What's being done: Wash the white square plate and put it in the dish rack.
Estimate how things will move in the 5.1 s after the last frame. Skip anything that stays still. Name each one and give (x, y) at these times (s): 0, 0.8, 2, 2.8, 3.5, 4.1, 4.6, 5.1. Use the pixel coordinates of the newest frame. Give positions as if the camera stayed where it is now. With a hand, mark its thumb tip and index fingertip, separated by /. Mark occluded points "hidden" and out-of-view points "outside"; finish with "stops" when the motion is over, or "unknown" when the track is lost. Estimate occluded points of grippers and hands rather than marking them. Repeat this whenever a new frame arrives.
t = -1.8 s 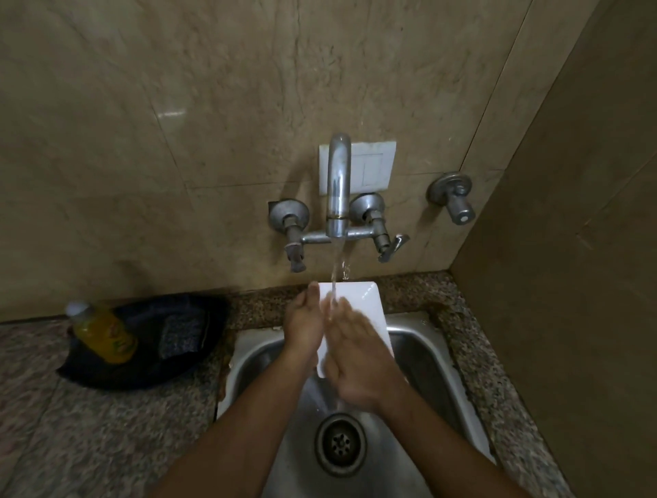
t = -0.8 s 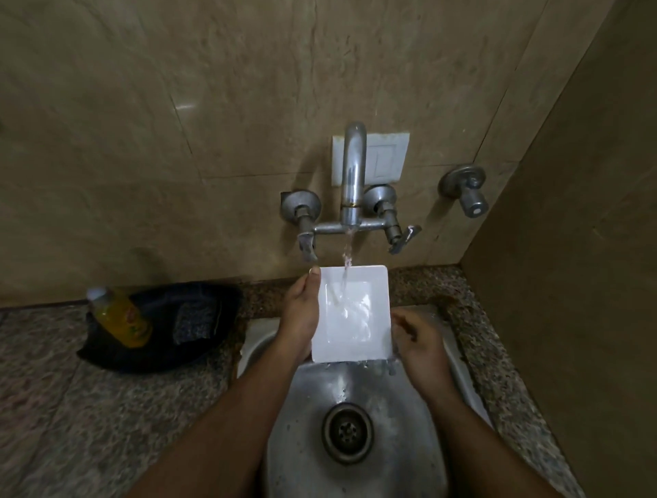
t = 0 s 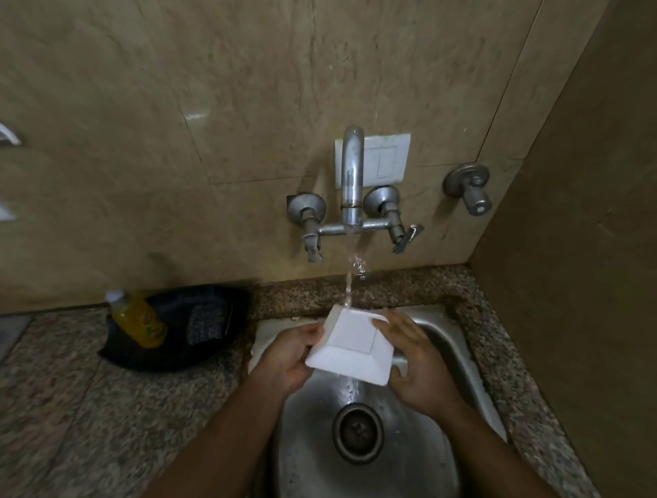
white square plate: (352, 342) (348, 338) (352, 339) (353, 331) (362, 336) (345, 333) (332, 342) (340, 332)
left hand: (325, 336)/(339, 330) (324, 307)/(336, 307) (329, 309)/(345, 311) (325, 306)/(341, 305) (339, 304)/(357, 305) (319, 302)/(336, 304) (303, 309)/(320, 310) (301, 312)/(315, 307)
right hand: (384, 363)/(374, 318) (359, 322)/(359, 291) (347, 330)/(348, 288) (336, 336)/(331, 291) (355, 334)/(347, 287) (348, 340)/(342, 290) (344, 336)/(339, 287) (363, 306)/(355, 305)

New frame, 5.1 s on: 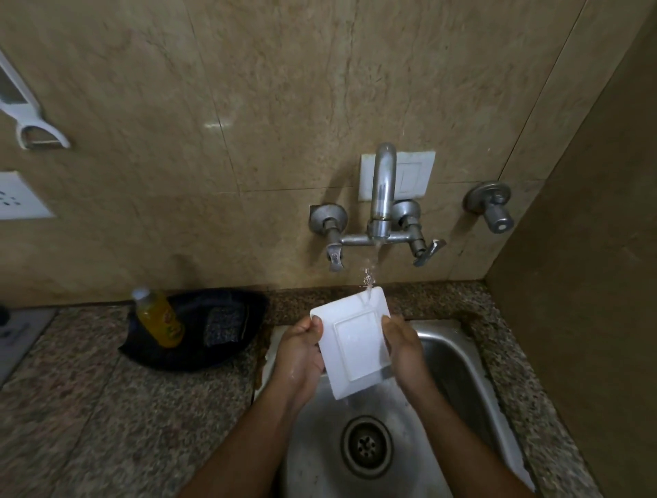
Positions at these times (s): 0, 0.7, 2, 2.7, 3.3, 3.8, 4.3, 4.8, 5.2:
white square plate: (357, 342) (362, 337) (346, 340) (338, 342) (361, 348) (360, 334) (351, 334) (378, 322) (391, 338)
left hand: (320, 320)/(333, 316) (343, 309)/(354, 305) (323, 315)/(332, 311) (316, 316)/(325, 313) (336, 310)/(340, 305) (352, 312)/(359, 306) (334, 313)/(342, 312) (358, 299)/(366, 301) (368, 288)/(380, 303)
right hand: (382, 317)/(373, 315) (359, 327)/(358, 290) (351, 354)/(346, 302) (354, 350)/(349, 300) (384, 302)/(376, 317) (361, 327)/(353, 291) (352, 353)/(355, 310) (376, 353)/(367, 314) (417, 338)/(411, 324)

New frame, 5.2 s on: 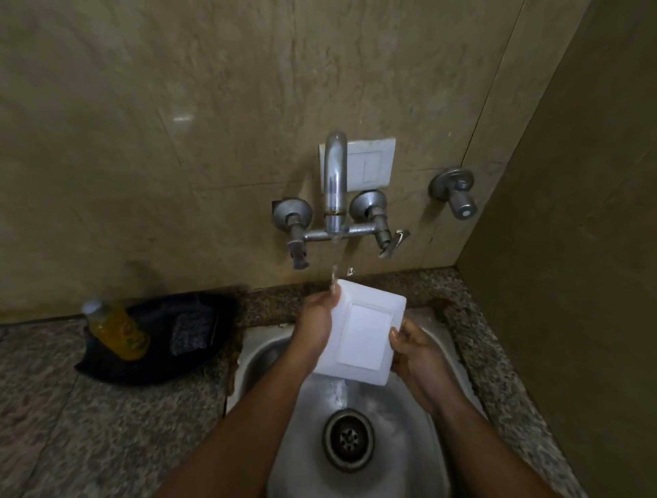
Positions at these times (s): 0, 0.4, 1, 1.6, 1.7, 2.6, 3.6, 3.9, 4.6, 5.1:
white square plate: (361, 333) (330, 342) (341, 329) (344, 333) (338, 339) (313, 364) (306, 386) (288, 394) outside outside
left hand: (335, 284)/(349, 298) (289, 290)/(311, 311) (319, 323)/(328, 307) (317, 309)/(327, 304) (315, 315)/(321, 306) (286, 371)/(289, 351) (276, 378)/(267, 383) (257, 387)/(246, 399) outside outside
right hand: (388, 331)/(382, 317) (356, 336)/(350, 319) (377, 337)/(371, 311) (390, 280)/(401, 256) (386, 253)/(395, 234) (341, 361)/(334, 348) (328, 384)/(329, 384) (312, 388)/(309, 388) outside outside

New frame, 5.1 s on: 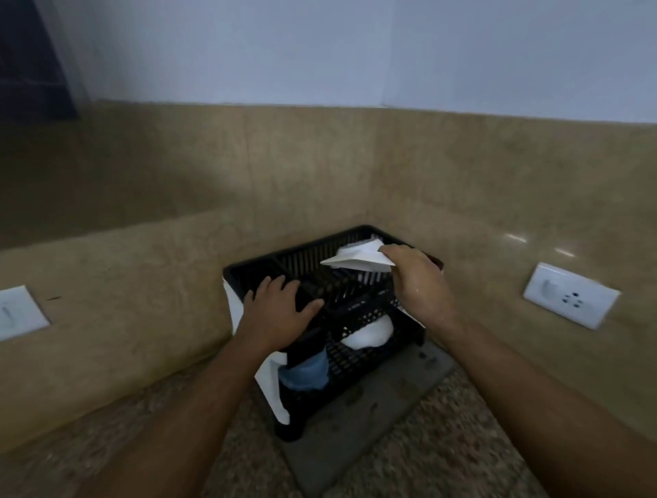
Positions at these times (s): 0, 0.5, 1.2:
white square plate: (361, 260) (321, 264) (321, 270)
left hand: (320, 298)/(296, 281) (304, 305)/(279, 285) (299, 304)/(282, 286)
right hand: (394, 269)/(380, 252) (342, 264)/(329, 257) (344, 275)/(328, 257)

